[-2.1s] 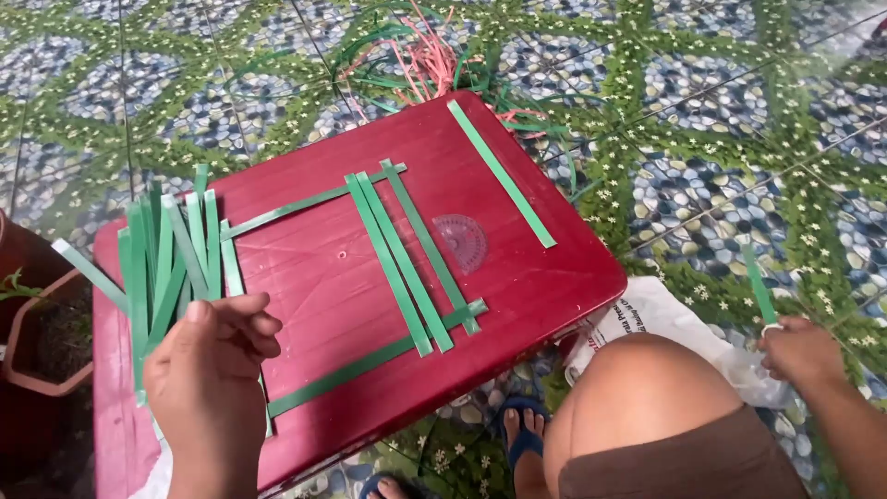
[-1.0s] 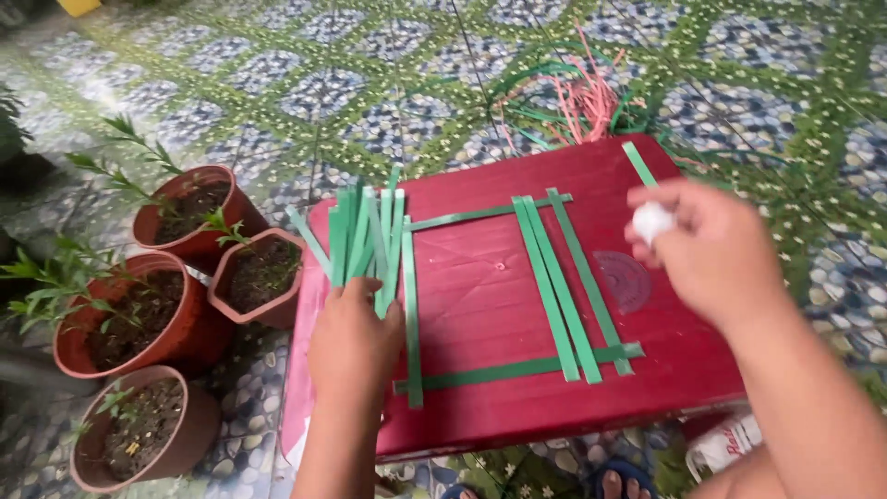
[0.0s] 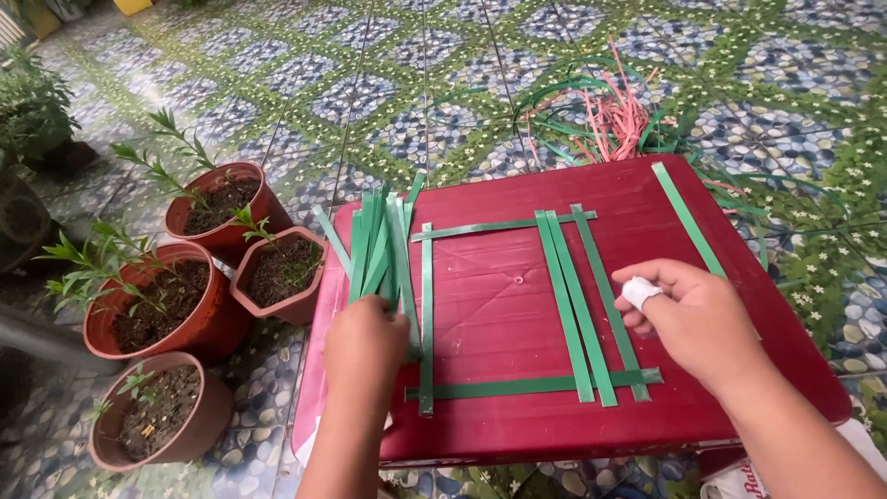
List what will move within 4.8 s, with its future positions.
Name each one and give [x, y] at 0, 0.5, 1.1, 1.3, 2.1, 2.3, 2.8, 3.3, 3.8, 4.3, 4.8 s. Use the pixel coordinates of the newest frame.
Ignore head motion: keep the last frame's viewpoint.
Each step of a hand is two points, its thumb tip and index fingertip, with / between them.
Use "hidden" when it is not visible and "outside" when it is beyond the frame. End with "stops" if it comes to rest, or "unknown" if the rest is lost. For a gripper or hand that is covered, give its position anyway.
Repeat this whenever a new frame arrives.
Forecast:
green plastic strip: [387, 252] [588, 293] [558, 347] [558, 351] [605, 287] [604, 288] [518, 248] [617, 280] [620, 280] [629, 284] [592, 303]
left hand: [392, 321]/[389, 309] [533, 367]/[545, 365] [513, 419]/[501, 416] [502, 418]/[498, 418] [537, 354]/[544, 380] [532, 346]/[540, 367] [502, 319]/[520, 323] [548, 350]/[554, 368] [544, 359]/[559, 370] [534, 356]/[549, 376] [498, 356]/[510, 380]
right hand: [637, 290]/[610, 280] [561, 334]/[543, 323] [614, 302]/[592, 286] [635, 281]/[618, 267] [556, 339]/[540, 329] [553, 340]/[548, 341] [596, 314]/[573, 310] [578, 333]/[550, 325] [546, 332]/[550, 349] [557, 324]/[562, 339] [676, 262]/[664, 250]

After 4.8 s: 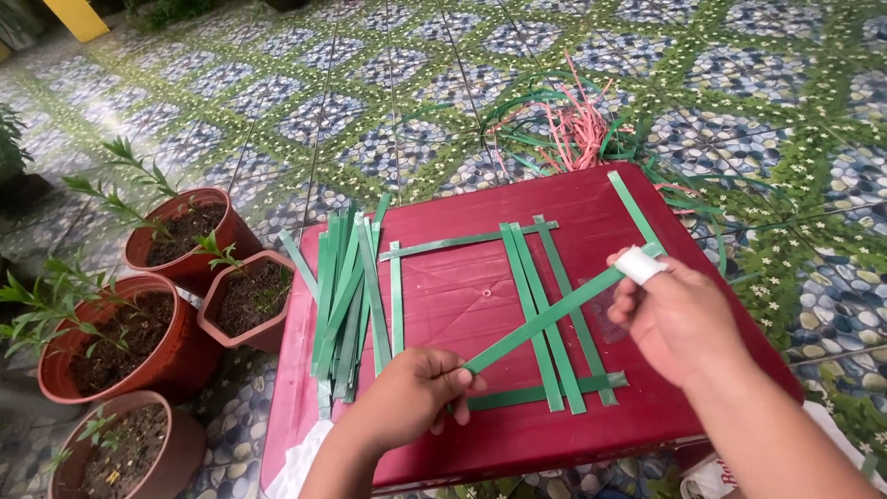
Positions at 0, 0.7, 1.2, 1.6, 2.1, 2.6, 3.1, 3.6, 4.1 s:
green plastic strip: [554, 313] [541, 320] [544, 317] [568, 287] [507, 337] [429, 313] [496, 359] [572, 313] [602, 273]
left hand: [466, 372]/[480, 396] [453, 379]/[464, 402] [451, 375]/[464, 399] [492, 363]/[511, 375] [497, 347]/[505, 354] [430, 312]/[434, 332] [495, 345]/[505, 356] [504, 399]/[517, 404] [516, 376]/[521, 391]
right hand: [630, 267]/[619, 257] [628, 268]/[618, 257] [634, 265]/[618, 254] [535, 346]/[520, 347] [503, 397]/[524, 404] [481, 450]/[505, 453] [511, 382]/[490, 364] [586, 297]/[572, 287] [503, 361]/[501, 361]

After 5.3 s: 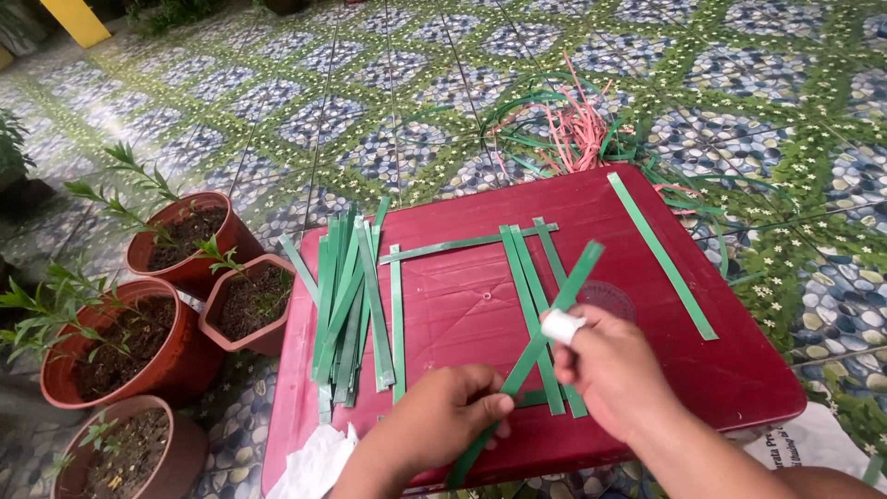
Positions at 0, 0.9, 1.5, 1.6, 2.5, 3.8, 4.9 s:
green plastic strip: [527, 363] [511, 332] [471, 296] [469, 297] [458, 298] [450, 276] [450, 271]
clear plastic protractor: [608, 302] [608, 302] [608, 302] [601, 311] [604, 309] [508, 352] [507, 375]
left hand: [508, 400]/[504, 422] [494, 357]/[517, 382] [465, 341]/[494, 351] [462, 339]/[494, 352] [458, 332]/[486, 331] [467, 330]/[488, 306] [486, 340]/[486, 339]
right hand: [556, 333]/[544, 319] [551, 323]/[528, 313] [616, 303]/[619, 277] [594, 306]/[622, 279] [618, 278]/[603, 275] [525, 353]/[511, 337] [522, 366]/[508, 351]

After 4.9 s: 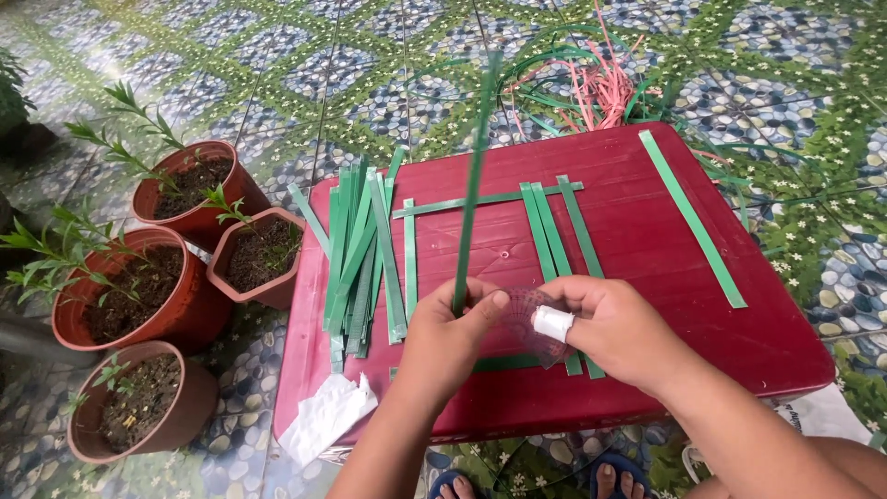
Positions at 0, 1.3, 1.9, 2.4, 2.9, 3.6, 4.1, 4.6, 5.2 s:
green plastic strip: [468, 222] [461, 250] [470, 218] [429, 249] [352, 235] [462, 241] [438, 211] [474, 216] [489, 205]
clear plastic protractor: [534, 327] hidden hidden hidden hidden [536, 368] [549, 295] [545, 301] [532, 310]
left hand: [504, 295]/[504, 294] [496, 288]/[469, 235] [527, 300]/[505, 245] [479, 305]/[468, 265] [427, 304]/[439, 275] [490, 287]/[523, 273] [472, 284]/[496, 272] [492, 296]/[513, 269] [501, 301]/[522, 285]

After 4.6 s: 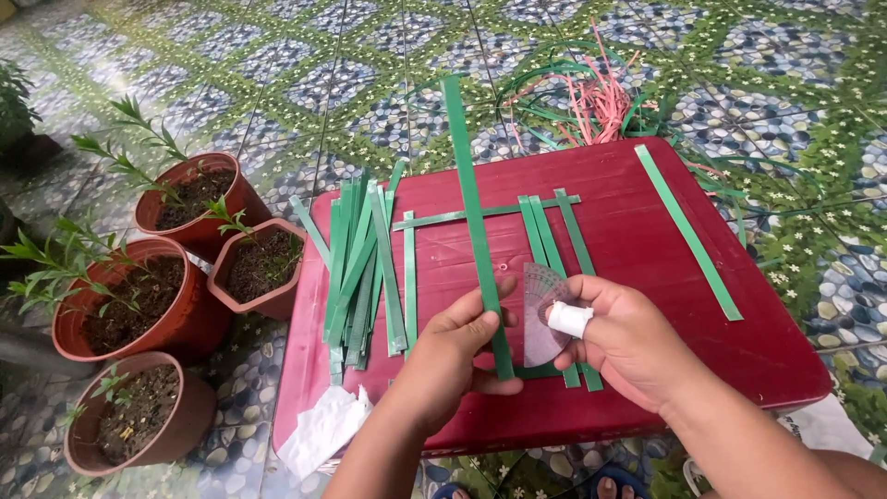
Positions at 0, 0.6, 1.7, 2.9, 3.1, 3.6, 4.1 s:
green plastic strip: [477, 229] [491, 219] [500, 216] [512, 223] stops
clear plastic protractor: [546, 312] [533, 320] [531, 324] [536, 328] stops
left hand: [494, 307]/[515, 280] [503, 311]/[523, 296] [512, 323]/[530, 298] [516, 324]/[538, 303] stops
right hand: [550, 319]/[540, 306] [533, 329]/[523, 308] [531, 335]/[525, 316] [527, 335]/[514, 329] [529, 334]/[514, 327] [529, 334]/[513, 327] [526, 333]/[518, 334]

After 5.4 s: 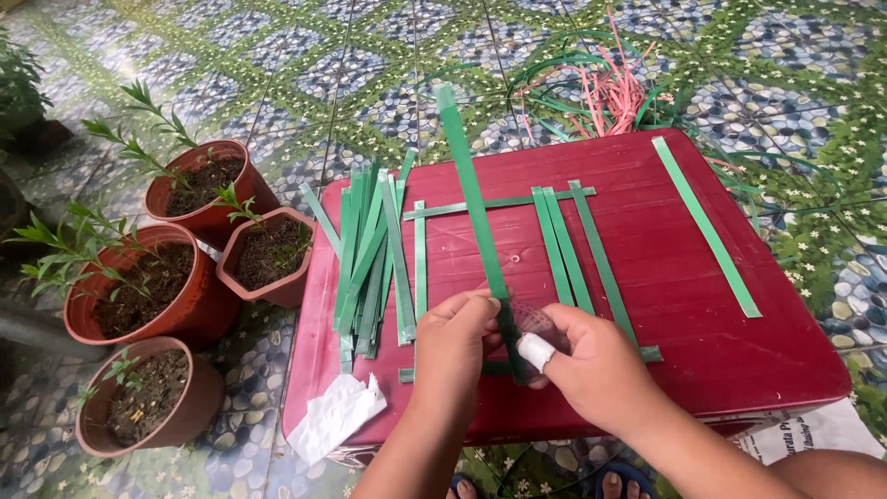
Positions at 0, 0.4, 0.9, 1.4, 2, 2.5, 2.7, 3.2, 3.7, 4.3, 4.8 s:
green plastic strip: [482, 233] [478, 234] [522, 219] [527, 213] [524, 218] [522, 222] [505, 225] [498, 235] [475, 241] [554, 258] [562, 259]
clear plastic protractor: [531, 334] [538, 322] [547, 320] [549, 316] [547, 321] [547, 325] [544, 329] [533, 338] [527, 337] [580, 277] [576, 281]
left hand: [492, 305]/[499, 298] [487, 298]/[503, 294] [517, 311]/[533, 278] [524, 316]/[533, 275] [525, 319]/[537, 280] [521, 314]/[539, 290] [513, 303]/[523, 297] [501, 310]/[519, 310] [483, 308]/[478, 327] [530, 329]/[530, 359] [538, 335]/[553, 353]
right hand: [522, 347]/[514, 350] [538, 335]/[527, 328] [546, 333]/[524, 311] [545, 328]/[523, 305] [548, 334]/[522, 315] [541, 331]/[532, 335] [535, 334]/[522, 335] [525, 348]/[513, 346] [533, 341]/[523, 343] [576, 285]/[572, 274] [571, 290]/[565, 282]

